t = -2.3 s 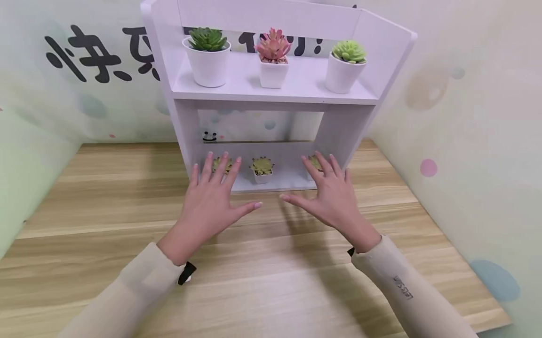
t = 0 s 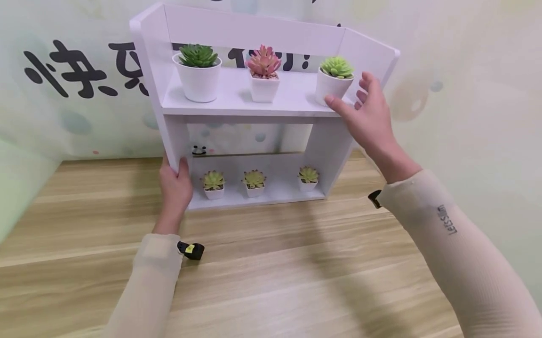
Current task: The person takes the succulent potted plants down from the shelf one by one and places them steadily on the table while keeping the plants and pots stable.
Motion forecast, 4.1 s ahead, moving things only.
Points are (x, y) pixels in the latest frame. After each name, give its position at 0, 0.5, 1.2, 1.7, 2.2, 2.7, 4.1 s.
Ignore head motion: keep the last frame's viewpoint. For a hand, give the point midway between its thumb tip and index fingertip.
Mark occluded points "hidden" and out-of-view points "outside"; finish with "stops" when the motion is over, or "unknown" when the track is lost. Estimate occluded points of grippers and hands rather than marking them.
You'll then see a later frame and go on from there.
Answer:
light green succulent in round white pot: (334, 82) (334, 82) (336, 79) (336, 93) (327, 131) (318, 158) (304, 183)
right hand: (343, 84) (339, 74) (327, 74) (330, 91) (318, 130) (312, 157) (299, 182)

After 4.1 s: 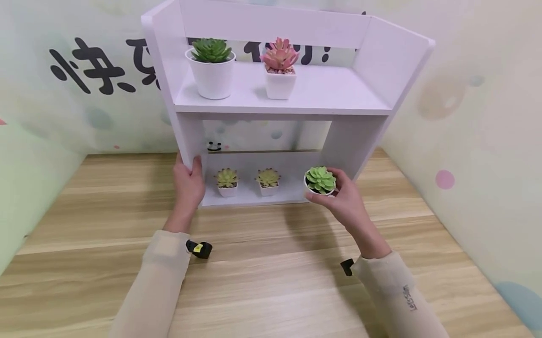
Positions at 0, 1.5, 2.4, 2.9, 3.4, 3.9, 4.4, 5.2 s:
light green succulent in round white pot: (320, 184) (308, 201) (307, 201) (298, 200) stops
right hand: (314, 183) (306, 200) (307, 193) (313, 172) (313, 88) (292, 73) (275, 73) (270, 80)

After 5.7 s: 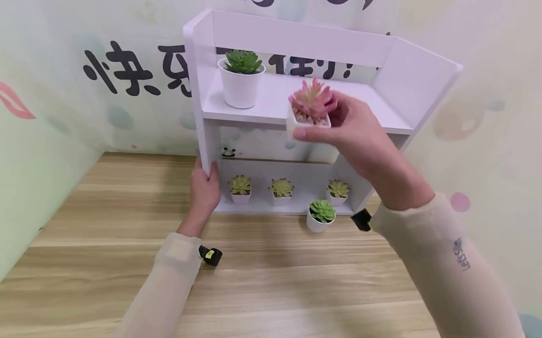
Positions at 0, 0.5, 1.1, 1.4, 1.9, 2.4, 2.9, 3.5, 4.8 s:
pink succulent in square white pot: (309, 112) (293, 171) (285, 192) (280, 198) (277, 206) (274, 213) (274, 216) (276, 218) (278, 217)
right hand: (296, 121) (285, 181) (275, 195) (272, 200) (267, 209) (266, 214) (266, 215) (269, 217) (275, 211)

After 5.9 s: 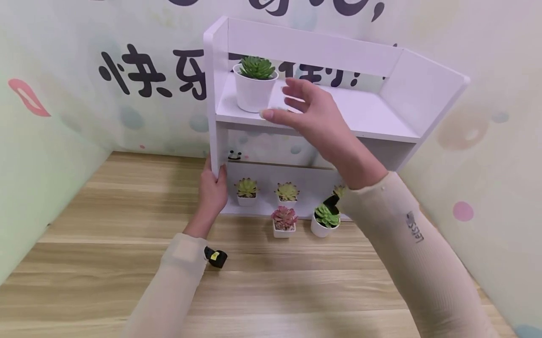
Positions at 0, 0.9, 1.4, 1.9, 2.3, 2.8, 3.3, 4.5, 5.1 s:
dark green succulent in round white pot: (255, 84) (256, 84) (261, 91) (257, 131) (259, 161) (260, 184) (257, 203) (257, 213) (255, 215)
right hand: (273, 97) (253, 84) (256, 95) (254, 133) (255, 162) (256, 184) (256, 202) (257, 213) (256, 215)

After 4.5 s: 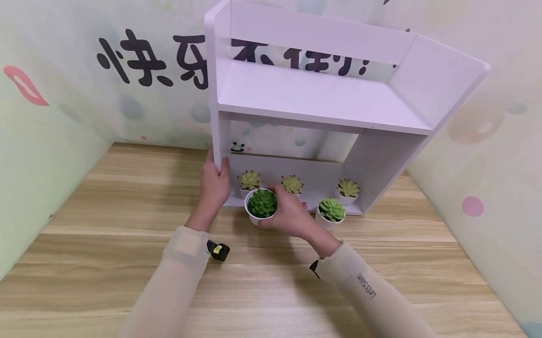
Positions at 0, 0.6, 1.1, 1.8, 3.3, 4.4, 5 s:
right hand: (261, 206) (260, 208) (259, 211) (259, 210) (310, 185) (349, 181) (345, 190)

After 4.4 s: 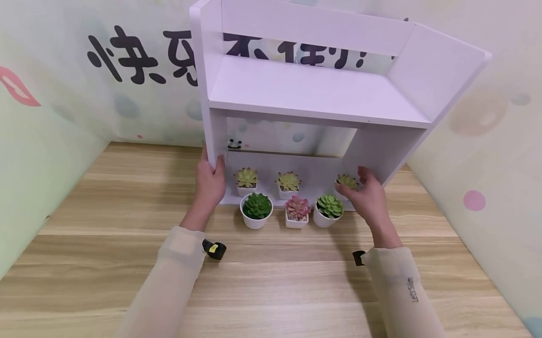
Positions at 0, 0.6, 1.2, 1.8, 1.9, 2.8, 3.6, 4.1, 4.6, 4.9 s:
small yellow-green succulent in square white pot: (346, 185) (345, 187) (347, 187) (352, 185) (354, 185) (354, 209) (337, 237) (332, 239) stops
right hand: (348, 177) (344, 186) (344, 188) (348, 184) (347, 183) (345, 208) (331, 235) (328, 237) (326, 235) (329, 227)

